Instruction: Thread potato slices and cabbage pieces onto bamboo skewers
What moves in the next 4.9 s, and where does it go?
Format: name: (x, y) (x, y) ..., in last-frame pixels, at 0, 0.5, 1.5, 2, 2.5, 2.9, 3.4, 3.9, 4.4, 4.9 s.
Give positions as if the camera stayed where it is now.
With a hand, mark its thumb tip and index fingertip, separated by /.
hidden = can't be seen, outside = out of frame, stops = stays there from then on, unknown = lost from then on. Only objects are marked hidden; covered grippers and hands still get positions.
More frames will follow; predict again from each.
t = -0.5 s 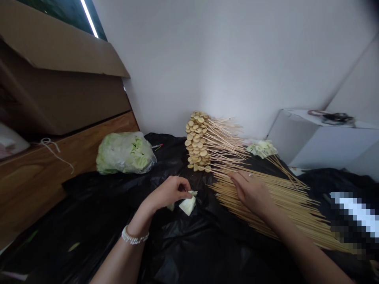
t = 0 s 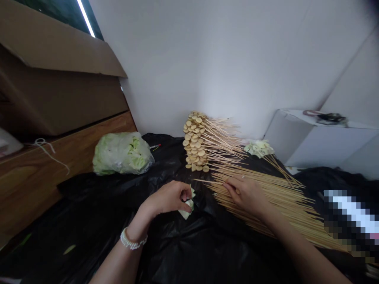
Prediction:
pale cabbage leaf piece: (187, 207) (187, 209) (200, 185) (210, 190) stops
bamboo skewer: (220, 183) (218, 184) (229, 187) (220, 195) (221, 199) (219, 196) (220, 202) (221, 202) (221, 206) (218, 214)
left hand: (190, 213)/(189, 203) (190, 202)/(191, 200) (201, 179)/(195, 178) (210, 188)/(206, 185) (211, 188)/(211, 182) (213, 194)/(214, 184) (213, 192)/(216, 186) (206, 193)/(212, 189) stops
right hand: (225, 185)/(227, 189) (224, 186)/(223, 189) (224, 193)/(241, 200) (215, 197)/(213, 188) (214, 200)/(213, 190) (217, 198)/(210, 189) (215, 199)/(212, 187) (215, 197)/(215, 186) (217, 198)/(211, 189) (218, 195)/(214, 198)

